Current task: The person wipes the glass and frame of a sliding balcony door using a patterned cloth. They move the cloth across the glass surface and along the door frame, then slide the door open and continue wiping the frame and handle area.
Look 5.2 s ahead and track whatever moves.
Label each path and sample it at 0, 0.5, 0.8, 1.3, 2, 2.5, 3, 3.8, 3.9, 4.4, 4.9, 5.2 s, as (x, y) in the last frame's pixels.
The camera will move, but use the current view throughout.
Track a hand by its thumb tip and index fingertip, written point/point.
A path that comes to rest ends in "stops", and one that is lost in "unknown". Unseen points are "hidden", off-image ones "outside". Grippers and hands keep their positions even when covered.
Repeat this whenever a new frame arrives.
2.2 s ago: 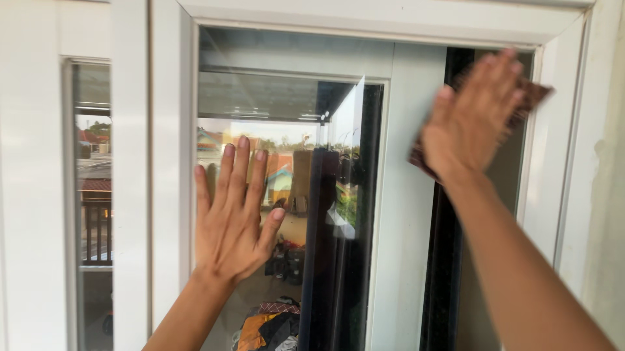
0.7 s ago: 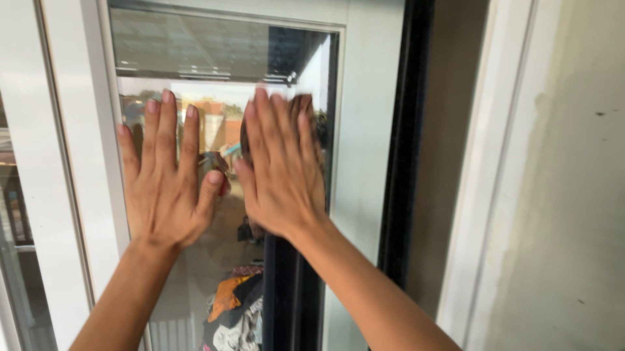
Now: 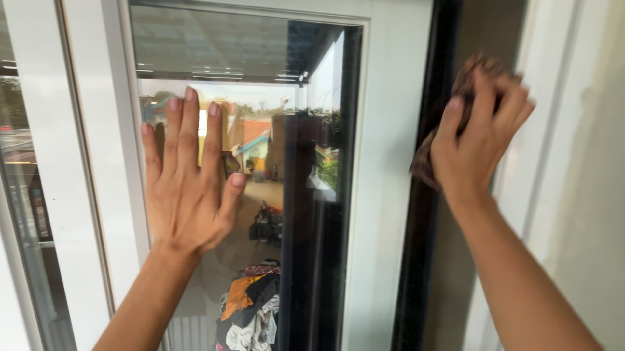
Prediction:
brown patterned cloth: (463, 119) (324, 176) (394, 231) (300, 141) (344, 265) (320, 151) (195, 220) (281, 147) (234, 148) (249, 260) (327, 250) (327, 239)
left hand: (240, 170)/(214, 106) (228, 171)/(205, 112) (192, 205)/(167, 145) (140, 219)/(114, 171) (120, 216)/(99, 167) (128, 215)/(110, 165) (119, 217)/(99, 167) (127, 217)/(110, 170) (130, 217)/(113, 170) (125, 217)/(108, 167) (333, 304)/(317, 240) (363, 260)/(339, 206)
right hand: (453, 108)/(467, 83) (304, 193)/(305, 156) (372, 237)/(375, 208) (269, 152)/(275, 111) (332, 272)/(323, 247) (290, 162)/(300, 125) (182, 242)/(162, 208) (240, 160)/(255, 114) (193, 166)/(205, 118) (237, 285)/(221, 251) (327, 283)/(343, 224) (443, 255)/(472, 220)

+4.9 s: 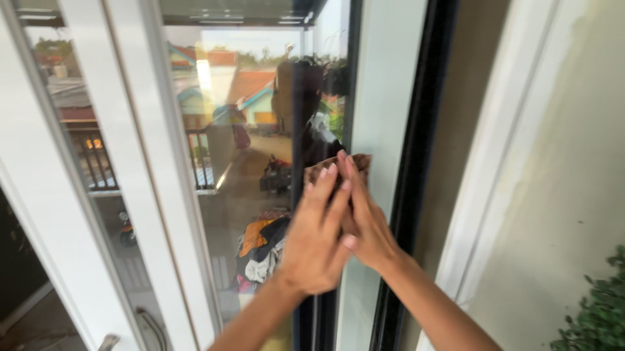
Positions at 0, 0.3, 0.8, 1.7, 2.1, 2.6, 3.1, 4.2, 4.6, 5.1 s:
brown patterned cloth: (337, 185) (337, 178) (412, 122) (340, 146) (426, 189) (238, 148) (427, 167) (275, 182) (345, 121) (408, 232)
left hand: (342, 228)/(328, 177) (369, 195)/(348, 149) (433, 143)/(434, 102) (367, 152)/(347, 114) (433, 208)/(438, 174) (269, 160)/(245, 126) (438, 186)/(442, 148) (301, 195)/(287, 158) (375, 133)/(362, 88) (414, 254)/(425, 218)
right hand: (337, 214)/(351, 163) (441, 191)/(469, 157) (486, 195)/(498, 169) (481, 200)/(491, 169) (477, 203)/(488, 170) (469, 201)/(486, 170) (475, 198)/(484, 171) (477, 202)/(485, 173) (478, 201)/(483, 172) (489, 203)/(494, 174)

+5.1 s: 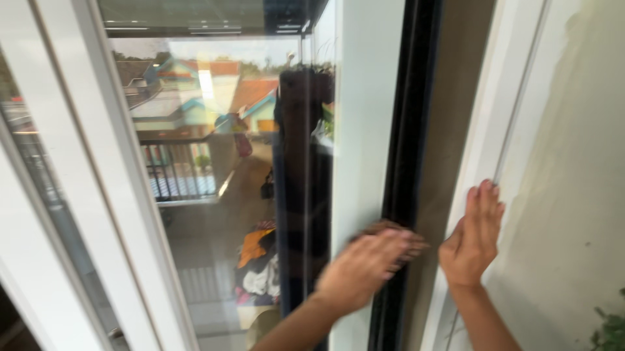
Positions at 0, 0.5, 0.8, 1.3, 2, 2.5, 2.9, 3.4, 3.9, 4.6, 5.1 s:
brown patterned cloth: (383, 250) (275, 142) (416, 195) (320, 239) (428, 183) (225, 190) (348, 97) (403, 213) (205, 117) (376, 252) (250, 159)
left hand: (388, 274)/(400, 235) (308, 166)/(295, 119) (427, 219)/(439, 179) (321, 264)/(342, 230) (440, 207)/(450, 164) (261, 200)/(246, 158) (375, 117)/(371, 65) (406, 239)/(426, 203) (247, 135)/(227, 85) (368, 270)/(390, 239) (286, 167)/(274, 128)

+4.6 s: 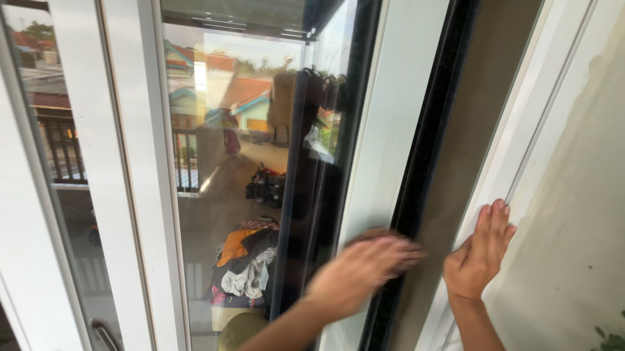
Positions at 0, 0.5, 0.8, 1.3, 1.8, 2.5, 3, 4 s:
brown patterned cloth: (379, 255) (270, 151) (419, 209) (376, 220) (335, 81) (287, 215) (412, 144) (398, 144)
left hand: (370, 273)/(394, 244) (304, 163)/(297, 123) (427, 230)/(446, 195) (380, 243)/(397, 208) (371, 95)/(365, 44) (308, 229)/(304, 190) (423, 171)/(437, 130) (423, 157)/(424, 112)
right hand: (479, 239)/(488, 205) (473, 239)/(485, 210) (464, 269)/(479, 246) (489, 202)/(502, 178) (480, 198)/(503, 173) (467, 222)/(489, 196) (476, 224)/(495, 196) (492, 236)/(514, 212)

